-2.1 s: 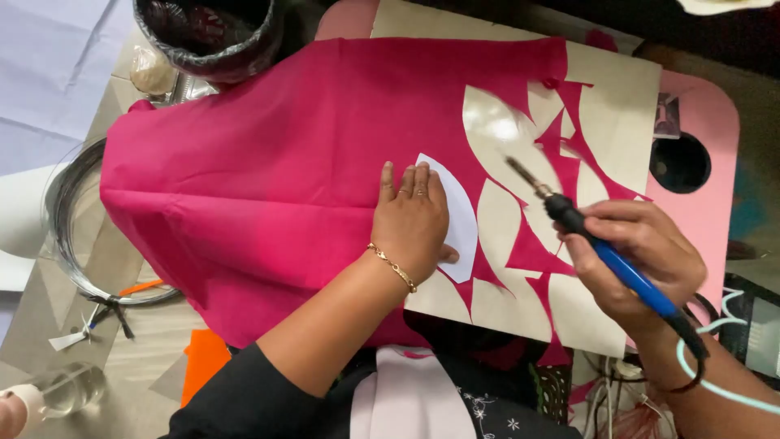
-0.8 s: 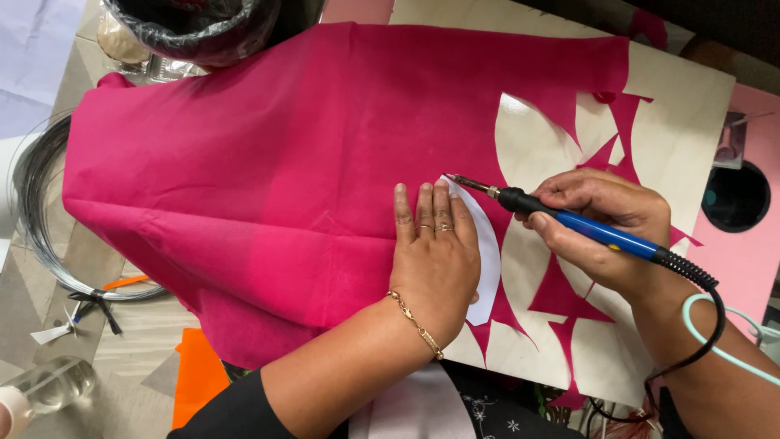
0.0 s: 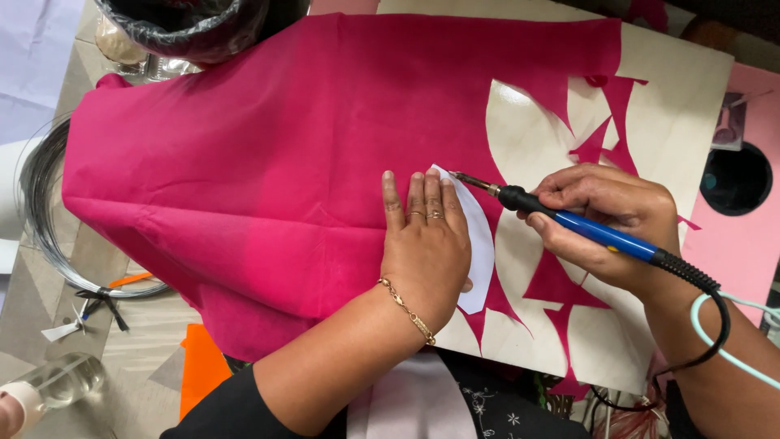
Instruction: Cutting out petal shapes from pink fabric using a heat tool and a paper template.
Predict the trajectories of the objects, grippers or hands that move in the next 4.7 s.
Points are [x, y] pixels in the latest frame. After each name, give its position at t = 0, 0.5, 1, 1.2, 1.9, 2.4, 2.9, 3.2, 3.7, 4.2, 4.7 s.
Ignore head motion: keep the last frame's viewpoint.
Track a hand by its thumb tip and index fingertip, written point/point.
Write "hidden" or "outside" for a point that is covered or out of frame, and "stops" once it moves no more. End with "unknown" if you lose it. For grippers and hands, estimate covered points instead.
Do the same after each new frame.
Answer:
blue and black soldering iron: [563, 218] [575, 231] [578, 241] [579, 245] [584, 268] [587, 285] [589, 301] [589, 314] [590, 333] [589, 347] [587, 359]
left hand: [466, 282]/[447, 179] [464, 280]/[445, 182] [464, 283]/[446, 181] [464, 281]/[444, 180] [465, 282]/[446, 180] [465, 285]/[471, 202] stops
right hand: [527, 220]/[544, 207] [543, 232]/[558, 220] [549, 242]/[561, 228] [550, 245]/[565, 234] [556, 266]/[568, 253] [559, 281]/[575, 273] [561, 294]/[575, 284] [561, 305]/[578, 296] [566, 323]/[578, 314] [564, 337]/[577, 330] [564, 347]/[578, 340]

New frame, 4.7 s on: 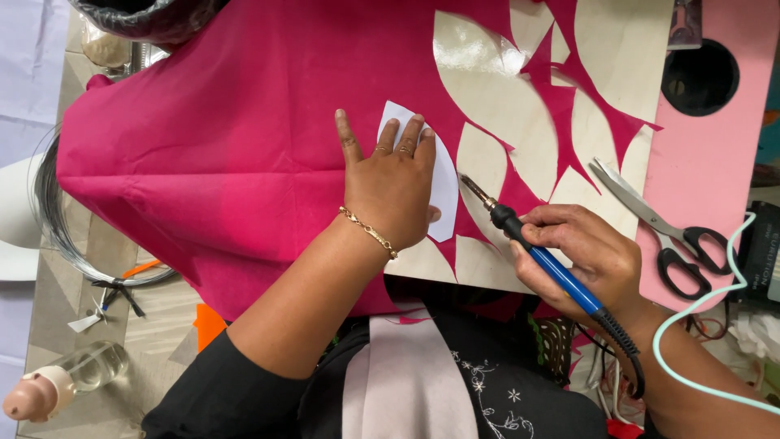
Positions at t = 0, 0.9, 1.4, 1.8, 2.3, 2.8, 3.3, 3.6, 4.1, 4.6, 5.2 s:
blue and black soldering iron: [535, 251] [539, 269] [519, 304] [493, 301] [484, 302] [475, 308] [469, 318] [466, 324] [466, 341] [464, 355] [465, 368]
left hand: [434, 211]/[427, 132] [434, 212]/[425, 134] [446, 221]/[428, 135] stops
right hand: [513, 244]/[525, 234] [516, 258]/[527, 252] [504, 287]/[525, 292] [480, 286]/[497, 287] [470, 285]/[487, 293] [466, 287]/[477, 299] [459, 300]/[472, 308] [454, 308]/[469, 315] [454, 324]/[468, 329] [453, 338]/[467, 345] [452, 350]/[467, 357]

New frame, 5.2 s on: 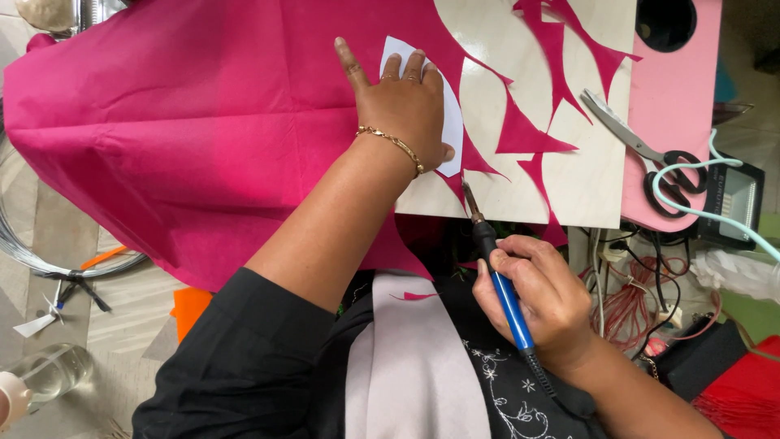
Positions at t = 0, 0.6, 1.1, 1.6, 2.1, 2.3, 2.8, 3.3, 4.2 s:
blue and black soldering iron: [498, 276] [586, 153] [559, 127] [557, 125] [559, 122] [560, 120] [568, 113] [576, 112] [518, 148]
right hand: [483, 261]/[500, 264] [577, 160]/[580, 149] [549, 143]/[542, 131] [546, 140]/[552, 135] [547, 140]/[550, 136] [549, 138]/[551, 134] [556, 131]/[558, 127] [565, 128]/[564, 118] [457, 171]/[507, 132]

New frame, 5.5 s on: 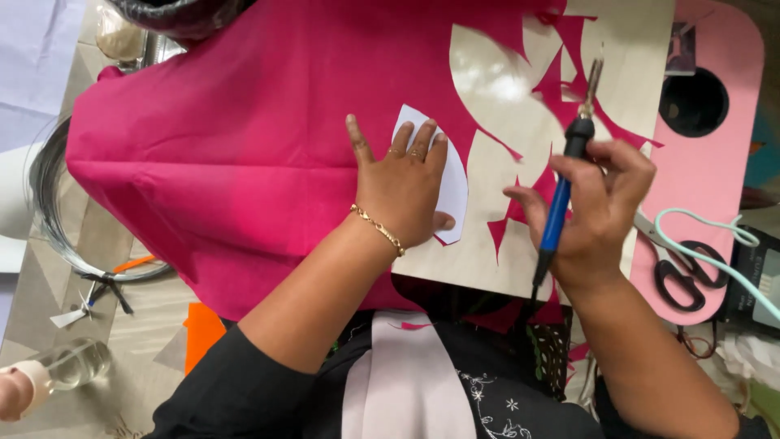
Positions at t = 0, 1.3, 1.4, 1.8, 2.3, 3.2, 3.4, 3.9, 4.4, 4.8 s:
blue and black soldering iron: [567, 176] [586, 217] [581, 260] [447, 266] [417, 217] [399, 202] [398, 202] [399, 209] [404, 214] [405, 219]
left hand: [451, 222]/[439, 136] [397, 149]/[407, 156] [391, 137]/[400, 153] [395, 128]/[404, 142] [410, 127]/[410, 129] [421, 134]/[424, 137] [425, 136]/[426, 136] [430, 129]/[428, 134] [421, 132]/[422, 139] [415, 128]/[420, 140]
right hand: [508, 184]/[557, 162] [567, 177]/[584, 199] [554, 223]/[582, 237] [435, 248]/[451, 251] [400, 200]/[418, 208] [385, 189]/[401, 196] [385, 187]/[398, 194] [388, 195]/[398, 200] [389, 200]/[403, 207] [391, 205]/[402, 211]

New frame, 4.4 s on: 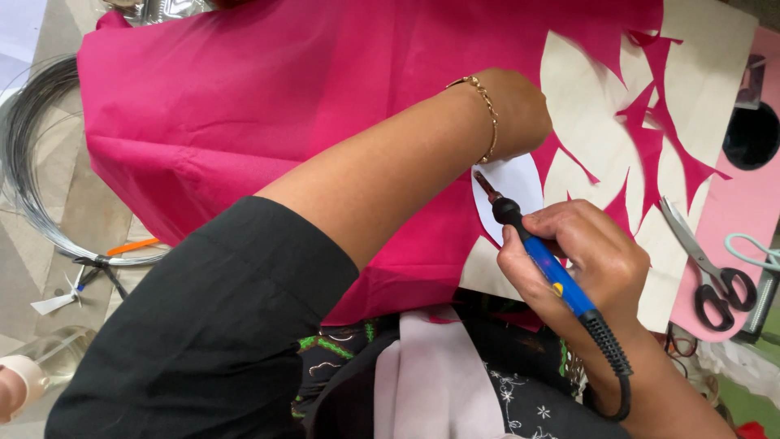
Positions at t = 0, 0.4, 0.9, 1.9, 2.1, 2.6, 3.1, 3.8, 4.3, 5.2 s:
blue and black soldering iron: [530, 244] [533, 250] [539, 256] [553, 269] [557, 274] [562, 277] [570, 281] [578, 292] [590, 297] [602, 301]
left hand: [495, 136]/[493, 143] [489, 131]/[492, 144] [487, 137]/[493, 149] [488, 142]/[494, 155] [488, 143]/[495, 156] [486, 147]/[495, 163] [481, 159]/[494, 166] [485, 161]/[495, 174] [486, 163]/[493, 179] [484, 184]/[494, 183]
right hand: [511, 225]/[531, 237] [514, 232]/[531, 241] [515, 238]/[532, 246] [523, 254]/[546, 262] [527, 258]/[549, 266] [531, 262]/[555, 268] [536, 266]/[563, 272] [543, 280]/[569, 280] [555, 285]/[578, 286] [569, 293]/[589, 291]

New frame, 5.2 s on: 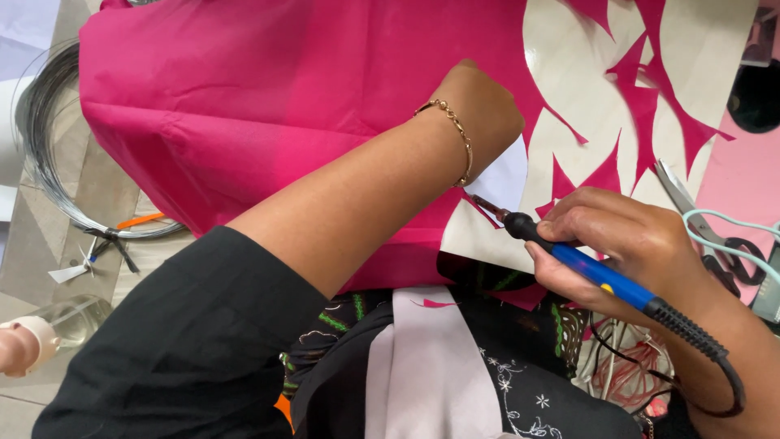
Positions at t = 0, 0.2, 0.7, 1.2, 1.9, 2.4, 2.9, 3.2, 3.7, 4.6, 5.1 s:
blue and black soldering iron: [563, 252] [564, 253] [570, 257] [575, 258] [582, 263] [587, 266] [663, 243] [578, 190] [572, 188] [549, 189] [584, 270]
left hand: [462, 149]/[473, 149] [462, 149]/[473, 150] [463, 145]/[471, 150] [469, 150]/[473, 153] [470, 145]/[466, 156] [467, 146]/[467, 156] [466, 168]/[454, 152] [461, 185]/[477, 105] [460, 177]/[491, 111] [466, 172]/[499, 130] [465, 177]/[496, 120]
right hand: [530, 246]/[549, 242] [530, 248]/[549, 242] [536, 252]/[559, 246] [542, 252]/[565, 248] [546, 258]/[572, 255] [551, 263]/[575, 257] [632, 215]/[651, 218] [531, 186]/[569, 171] [517, 193]/[562, 169] [497, 197]/[538, 168] [559, 246]/[577, 251]

